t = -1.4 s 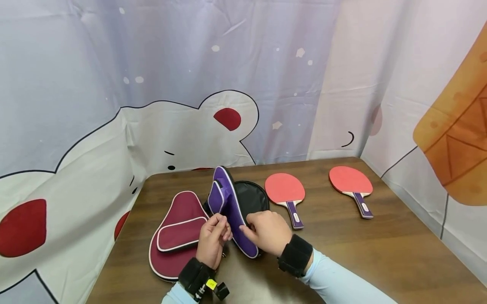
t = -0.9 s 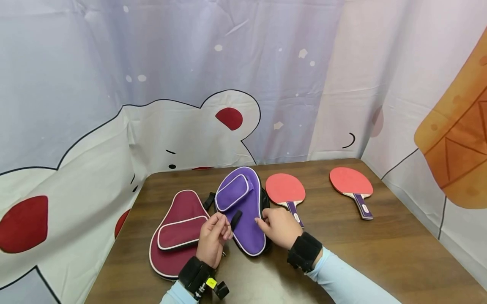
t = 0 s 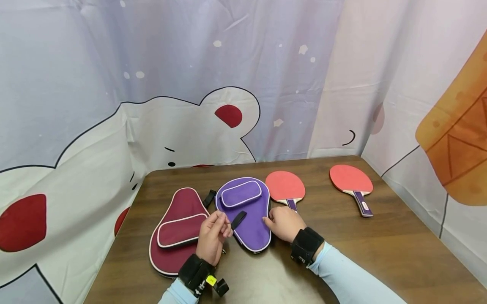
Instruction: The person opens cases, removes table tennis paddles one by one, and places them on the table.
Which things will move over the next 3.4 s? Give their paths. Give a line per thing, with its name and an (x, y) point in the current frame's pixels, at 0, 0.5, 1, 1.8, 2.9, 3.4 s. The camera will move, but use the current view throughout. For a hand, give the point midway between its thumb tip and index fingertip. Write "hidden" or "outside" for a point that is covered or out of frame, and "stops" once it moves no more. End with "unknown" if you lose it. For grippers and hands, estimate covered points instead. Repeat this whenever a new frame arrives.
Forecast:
maroon paddle case: (181, 233) (181, 233) (181, 233) (181, 233) (188, 230) (218, 211)
left hand: (227, 220) (227, 220) (227, 220) (226, 220) (187, 229) (215, 211)
right hand: (271, 223) (272, 224) (272, 226) (272, 227) (261, 219) (228, 209)

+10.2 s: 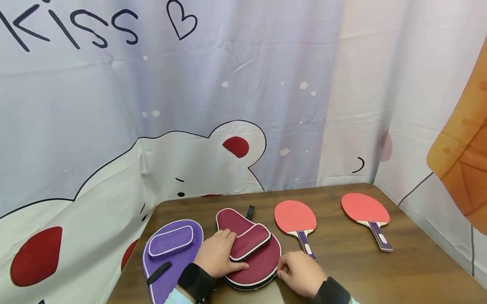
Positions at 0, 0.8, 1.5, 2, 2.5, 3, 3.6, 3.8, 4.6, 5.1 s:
right hand: (281, 276) (287, 274) (292, 267) (290, 276) (295, 264) (290, 277) (293, 267) (287, 272) (290, 264) (280, 274)

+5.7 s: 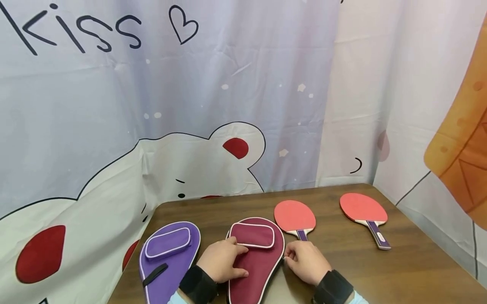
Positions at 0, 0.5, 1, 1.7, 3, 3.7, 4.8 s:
maroon paddle case: (253, 256) (253, 256) (253, 256) (250, 256) (243, 253) (242, 250) (240, 247)
left hand: (249, 266) (247, 267) (260, 267) (258, 267) (252, 258) (250, 257) (244, 254)
right hand: (288, 262) (283, 269) (283, 266) (281, 269) (279, 278) (277, 285) (266, 294)

